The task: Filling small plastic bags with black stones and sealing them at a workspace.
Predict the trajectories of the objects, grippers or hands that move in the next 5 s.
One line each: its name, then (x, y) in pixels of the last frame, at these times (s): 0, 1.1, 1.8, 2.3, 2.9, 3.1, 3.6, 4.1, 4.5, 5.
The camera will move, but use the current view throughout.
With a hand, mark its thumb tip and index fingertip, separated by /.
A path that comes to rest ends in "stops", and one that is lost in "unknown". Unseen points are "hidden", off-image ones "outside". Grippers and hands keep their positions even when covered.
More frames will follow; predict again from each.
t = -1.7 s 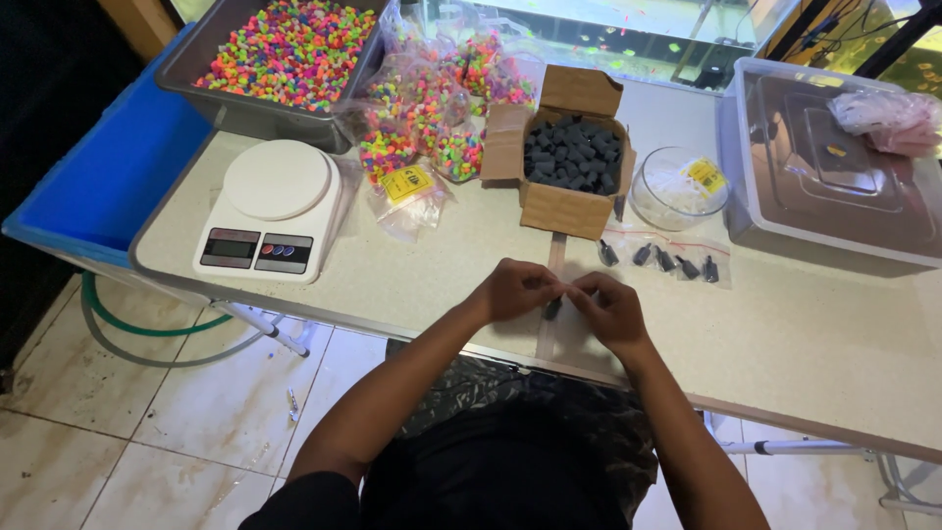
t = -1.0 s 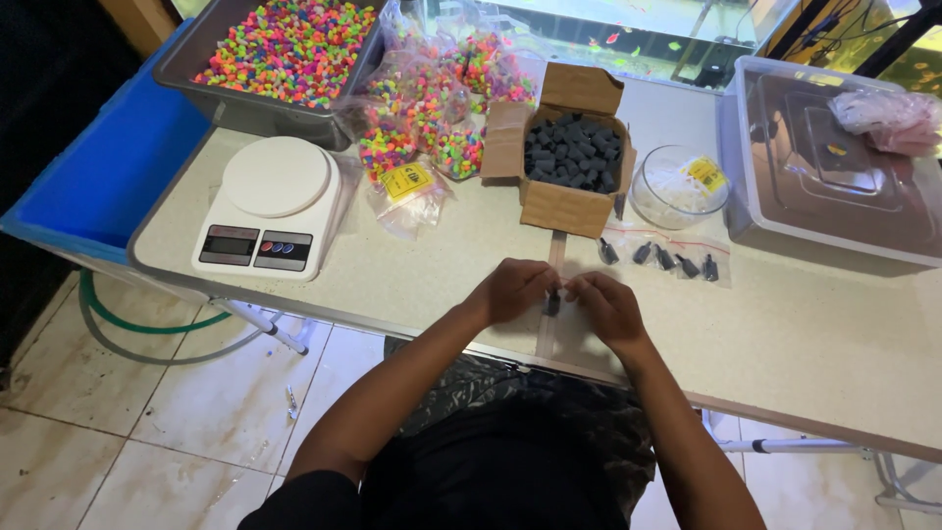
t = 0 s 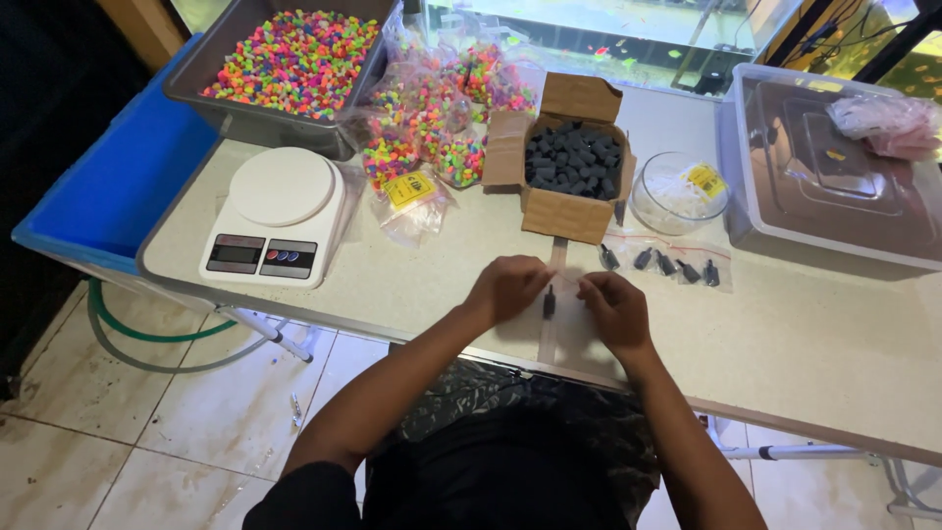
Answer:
small clear zip bag with a black stone: (552, 297) (527, 245) (534, 247) (554, 252) (585, 257) stops
left hand: (552, 270)/(542, 283) (531, 255)/(520, 253) (529, 262)/(524, 246) (556, 267)/(547, 251) (579, 268)/(574, 260) (574, 268)/(574, 255) (542, 260)/(537, 250) (448, 222)/(443, 219) (431, 233)/(433, 205) (425, 229)/(427, 218)

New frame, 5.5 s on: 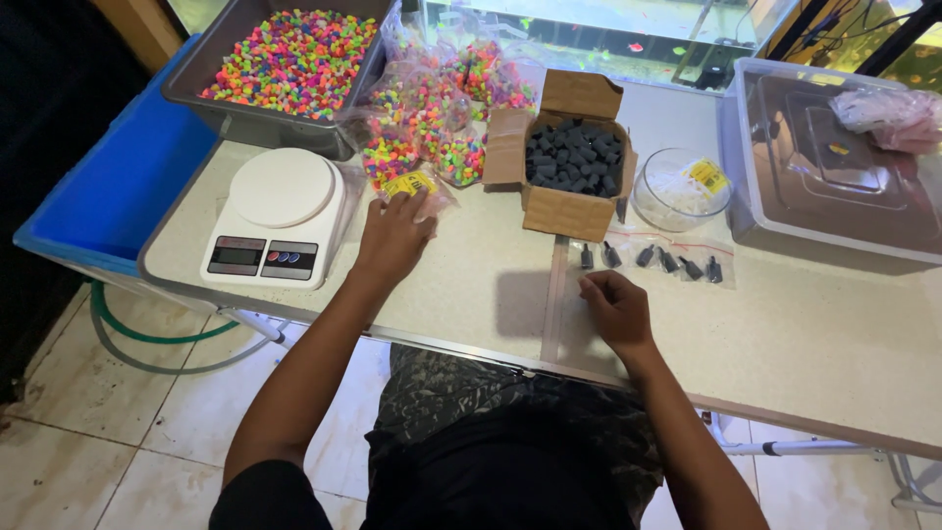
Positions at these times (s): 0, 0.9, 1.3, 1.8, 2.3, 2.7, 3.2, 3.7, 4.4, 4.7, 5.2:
small clear zip bag: hidden (460, 231) (555, 266) (561, 268) (551, 296) (556, 289) (560, 293) (563, 284) (558, 299) (555, 295) (557, 289)
left hand: (428, 235)/(430, 222) (454, 211)/(456, 213) (565, 251)/(567, 254) (548, 249)/(528, 223) (563, 299)/(554, 288) (559, 279)/(548, 281) (564, 286)/(553, 285) (566, 281)/(553, 282) (571, 321)/(577, 268) (573, 310)/(575, 269) (571, 303)/(567, 263)
right hand: (586, 280)/(583, 283) (586, 280)/(585, 282) (581, 278)/(569, 290) (565, 272)/(573, 282) (557, 298)/(565, 296) (558, 285)/(561, 286) (562, 289)/(566, 288) (568, 279)/(580, 285) (570, 289)/(579, 277) (567, 293)/(579, 281) (578, 279)/(578, 285)

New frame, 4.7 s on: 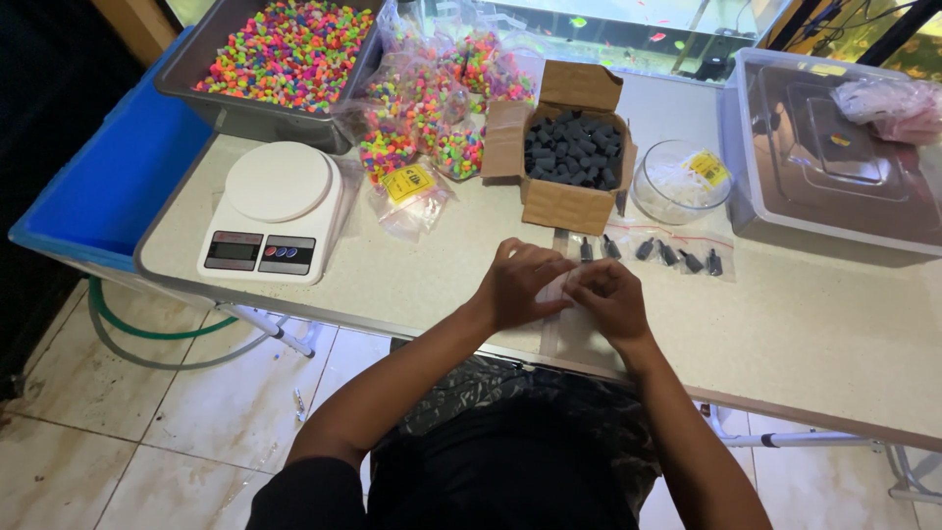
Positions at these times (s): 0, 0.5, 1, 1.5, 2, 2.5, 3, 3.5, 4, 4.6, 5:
right hand: (567, 287)/(579, 274) (578, 273)/(578, 278) (585, 275)/(561, 288) (583, 286)/(547, 294) (566, 302)/(545, 291) (556, 309)/(541, 308) (558, 286)/(555, 289) (563, 285)/(571, 282) (573, 280)/(579, 274) (568, 280)/(575, 277) (584, 263)/(585, 265)

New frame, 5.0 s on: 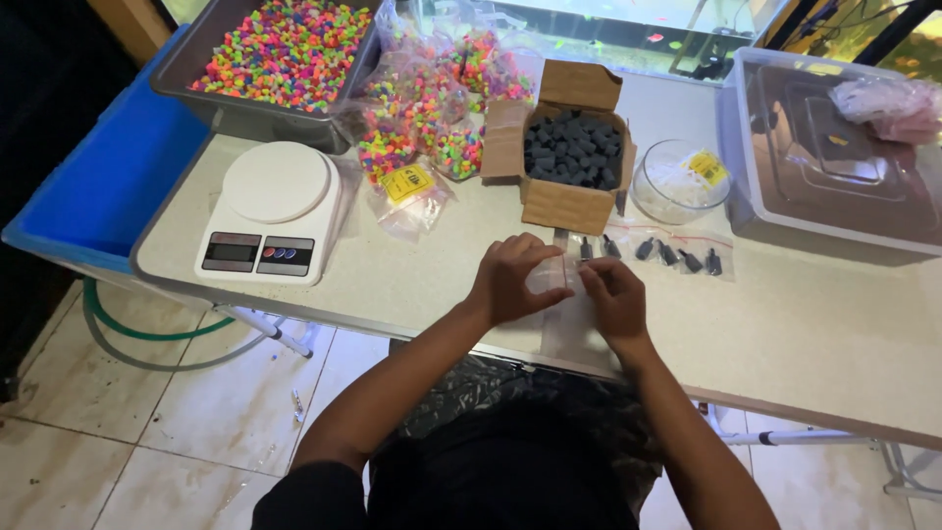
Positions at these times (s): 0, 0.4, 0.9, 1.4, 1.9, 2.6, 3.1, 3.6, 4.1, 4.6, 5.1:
black stone with a nozzle: hidden hidden hidden (580, 154) (608, 209) (595, 270) (577, 271) (565, 274) (554, 278) (537, 285) (544, 288)
right hand: (584, 263)/(586, 265) (586, 180)/(593, 170) (576, 157)/(581, 143) (566, 151)/(579, 146) (604, 219)/(615, 211) (592, 274)/(606, 261) (583, 271)/(594, 258) (580, 272)/(584, 268) (571, 273)/(574, 268) (562, 278)/(564, 278) (571, 278)/(570, 270)

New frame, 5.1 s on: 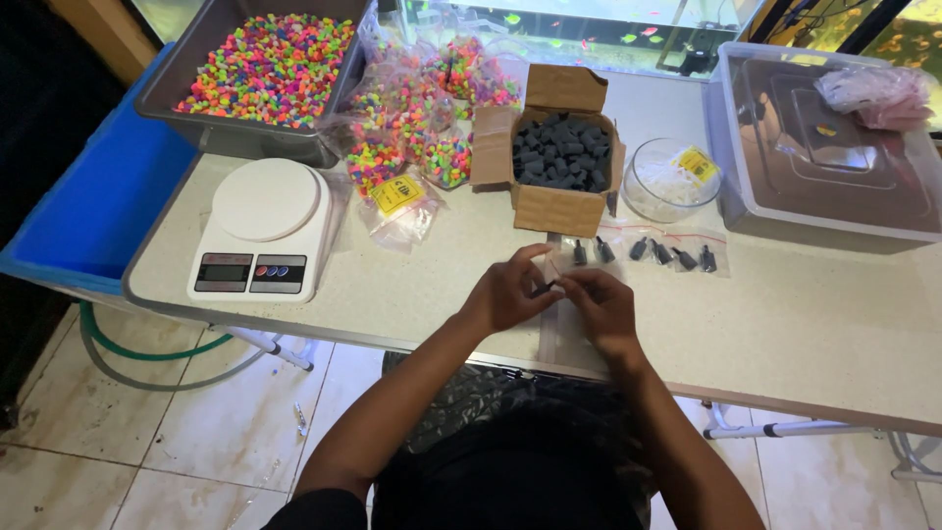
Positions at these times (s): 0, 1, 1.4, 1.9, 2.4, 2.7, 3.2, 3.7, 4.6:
small clear zip bag: (545, 277) (554, 281) (550, 290) (547, 294) (546, 302) (545, 302) (541, 300) (542, 300) (545, 291)
left hand: (557, 297)/(549, 247) (559, 290)/(557, 271) (552, 273)/(551, 278) (552, 271)/(551, 282) (552, 282)/(552, 279) (549, 280)/(552, 281) (540, 270)/(549, 271) (543, 268)/(548, 272) (537, 274)/(547, 251)
right hand: (565, 279)/(565, 272) (556, 275)/(559, 276) (562, 278)/(562, 278) (563, 277)/(560, 289) (556, 281)/(554, 294) (564, 285)/(552, 292) (559, 288)/(548, 282) (558, 281)/(552, 290) (564, 281)/(555, 283)

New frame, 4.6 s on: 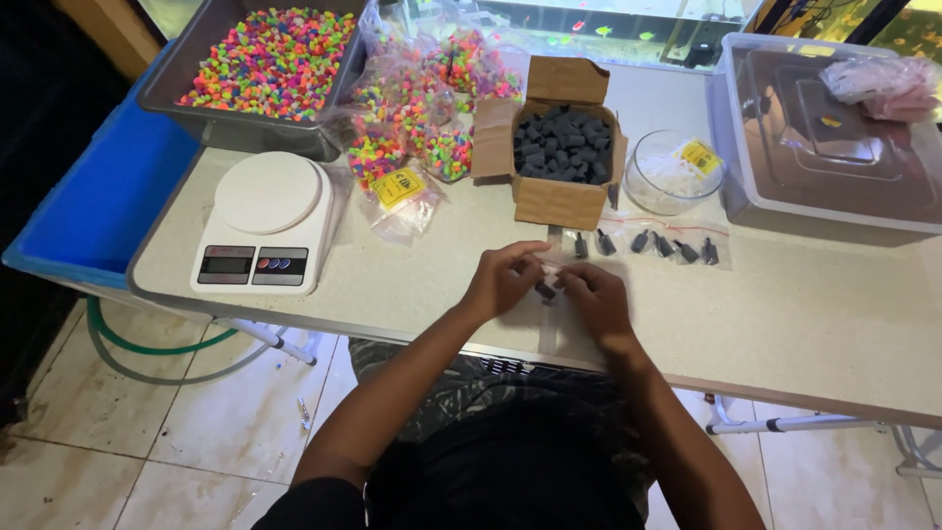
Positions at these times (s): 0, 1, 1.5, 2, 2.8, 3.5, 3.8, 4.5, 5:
small clear zip bag: (548, 284) (551, 275) (549, 275) (546, 275) (529, 237) (541, 241) (535, 245) stops
black stone with a nozzle: (545, 291) (548, 277) (549, 276) (544, 283) hidden hidden (535, 248) stops
left hand: (539, 267)/(550, 244) (553, 291)/(550, 230) (551, 289)/(551, 232) (542, 271)/(536, 234) (545, 271)/(545, 261) (550, 253)/(544, 230) (538, 259)/(536, 239) stops
right hand: (566, 274)/(558, 277) (556, 272)/(561, 267) (558, 270)/(560, 268) (561, 275)/(567, 253) stops

